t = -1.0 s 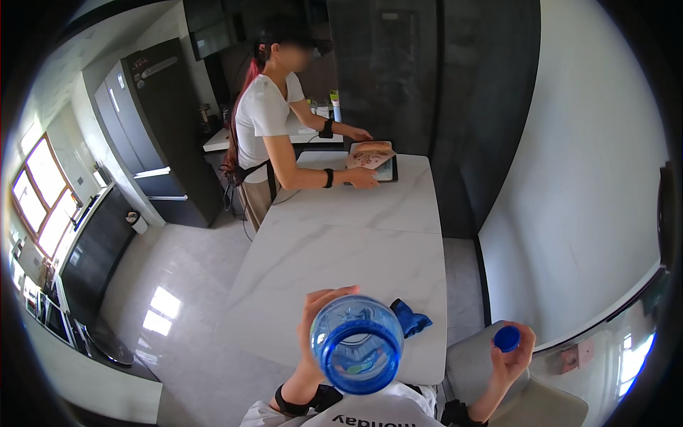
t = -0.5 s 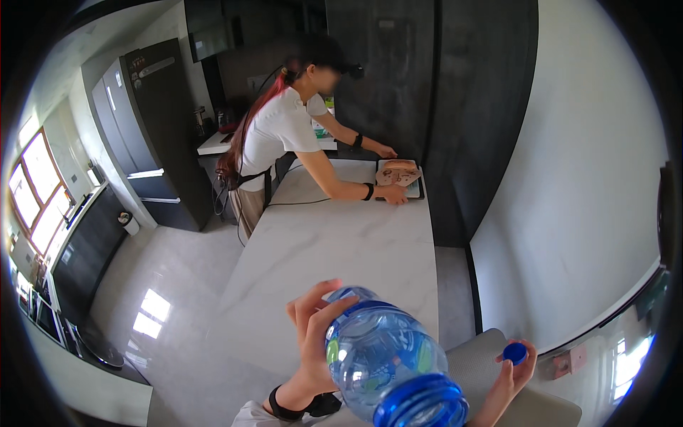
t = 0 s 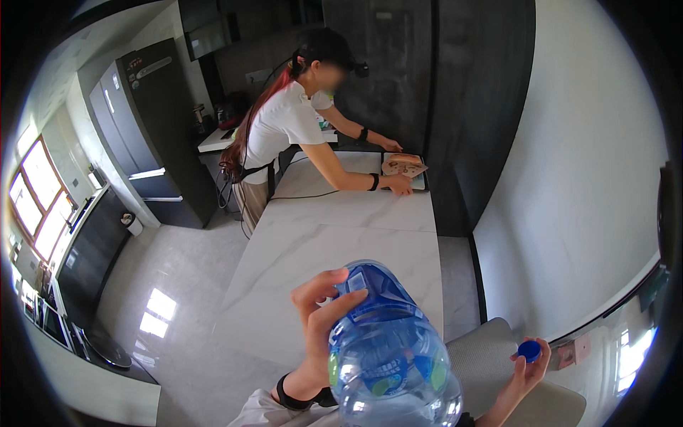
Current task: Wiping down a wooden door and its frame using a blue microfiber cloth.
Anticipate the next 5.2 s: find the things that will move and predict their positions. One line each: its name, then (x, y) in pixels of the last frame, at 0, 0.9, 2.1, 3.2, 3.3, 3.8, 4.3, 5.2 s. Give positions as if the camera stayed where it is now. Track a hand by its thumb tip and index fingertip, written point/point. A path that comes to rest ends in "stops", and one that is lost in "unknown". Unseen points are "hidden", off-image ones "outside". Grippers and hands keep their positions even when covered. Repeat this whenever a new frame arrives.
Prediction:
clear blue plastic drink bottle: (386, 350) (403, 321) (405, 299) (413, 287) (412, 291) (372, 343) (358, 353) (370, 374)
blue bottle cap: (528, 350) (526, 359) (519, 349) (508, 341) (508, 342) (499, 341) (447, 346) (405, 362)
left hand: (394, 327)/(358, 292) (413, 290)/(378, 240) (410, 260)/(369, 202) (419, 248)/(381, 193) (416, 257)/(376, 204) (378, 322)/(344, 281) (362, 376)/(344, 333) (366, 394)/(361, 358)
right hand: (523, 355)/(540, 337) (519, 363)/(539, 348) (507, 354)/(530, 341) (497, 346)/(519, 332) (497, 347)/(518, 333) (489, 349)/(509, 333) (438, 359)/(453, 328) (406, 376)/(406, 348)

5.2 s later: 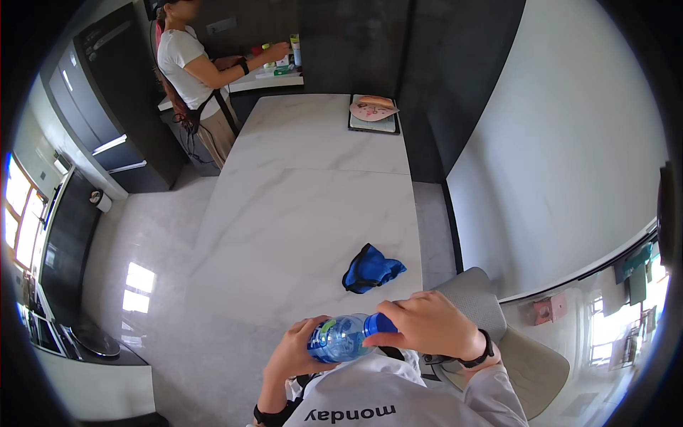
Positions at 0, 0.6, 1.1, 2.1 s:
clear blue plastic drink bottle: (341, 338) (339, 330) (336, 325) (343, 331)
blue bottle cap: (380, 327) (374, 318) (372, 309) (380, 304)
right hand: (383, 343)/(380, 309) (382, 335)/(371, 291) (370, 330)/(376, 293) (363, 313)/(383, 300)

